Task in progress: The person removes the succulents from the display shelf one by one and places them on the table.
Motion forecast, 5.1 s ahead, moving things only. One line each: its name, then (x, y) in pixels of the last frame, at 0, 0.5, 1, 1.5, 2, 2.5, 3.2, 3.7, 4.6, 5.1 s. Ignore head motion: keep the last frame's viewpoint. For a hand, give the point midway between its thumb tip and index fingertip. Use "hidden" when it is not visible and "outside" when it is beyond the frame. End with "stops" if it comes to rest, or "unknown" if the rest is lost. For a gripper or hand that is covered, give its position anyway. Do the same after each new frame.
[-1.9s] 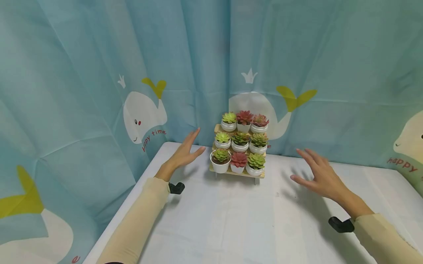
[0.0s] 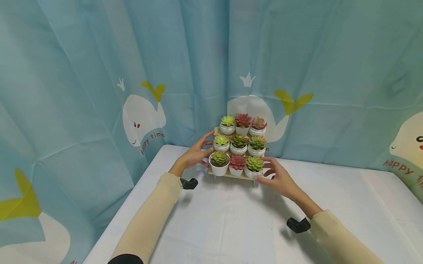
green succulent in round white pot: (254, 166) (254, 167) (254, 166) (254, 167) (256, 167) (264, 162) (274, 160) (286, 160) (291, 163) (288, 163)
right hand: (258, 168) (257, 169) (256, 169) (256, 169) (258, 168) (265, 164) (277, 161) (289, 161) (294, 165) (291, 165)

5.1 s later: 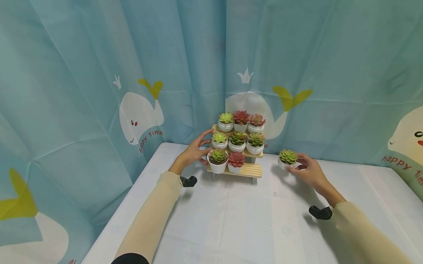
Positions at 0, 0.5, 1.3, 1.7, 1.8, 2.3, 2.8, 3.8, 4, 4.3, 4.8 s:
right hand: (289, 161) (287, 162) (287, 163) (287, 163) (287, 163) (289, 163) (298, 164) (320, 168) (320, 169) (317, 169) (309, 167)

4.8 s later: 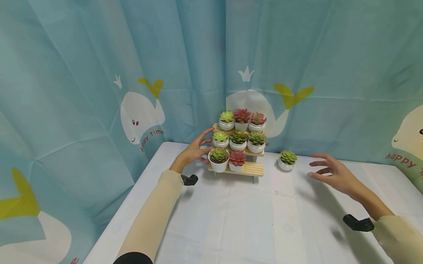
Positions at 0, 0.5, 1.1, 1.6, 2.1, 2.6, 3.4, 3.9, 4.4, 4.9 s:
right hand: (311, 165) (299, 164) (282, 164) (265, 164) (254, 164) (246, 164) (241, 162) stops

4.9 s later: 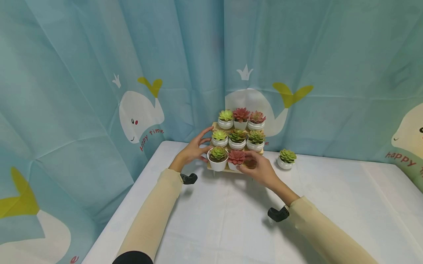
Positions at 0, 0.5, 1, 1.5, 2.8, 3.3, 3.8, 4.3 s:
red succulent in square white pot: (236, 159) (237, 159) (240, 159) (245, 159) (264, 159) (286, 155) (304, 151) (309, 151)
right hand: (239, 161) (240, 161) (244, 161) (249, 160) (268, 162) (291, 158) (309, 154) (314, 154)

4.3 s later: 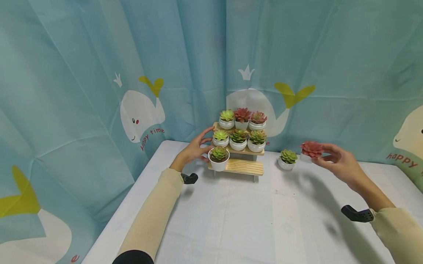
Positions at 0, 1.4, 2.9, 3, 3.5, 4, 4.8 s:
red succulent in square white pot: (311, 152) (313, 162) stops
right hand: (315, 154) (317, 162) (316, 165) (316, 165) (316, 166) (316, 165) (323, 162)

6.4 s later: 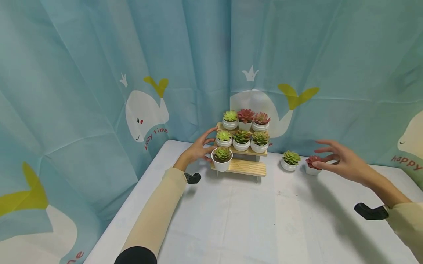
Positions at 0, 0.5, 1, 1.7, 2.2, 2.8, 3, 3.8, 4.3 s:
right hand: (316, 153) (294, 151) (284, 153) (265, 156) (247, 160) (235, 160) (233, 161) (224, 157) (222, 157)

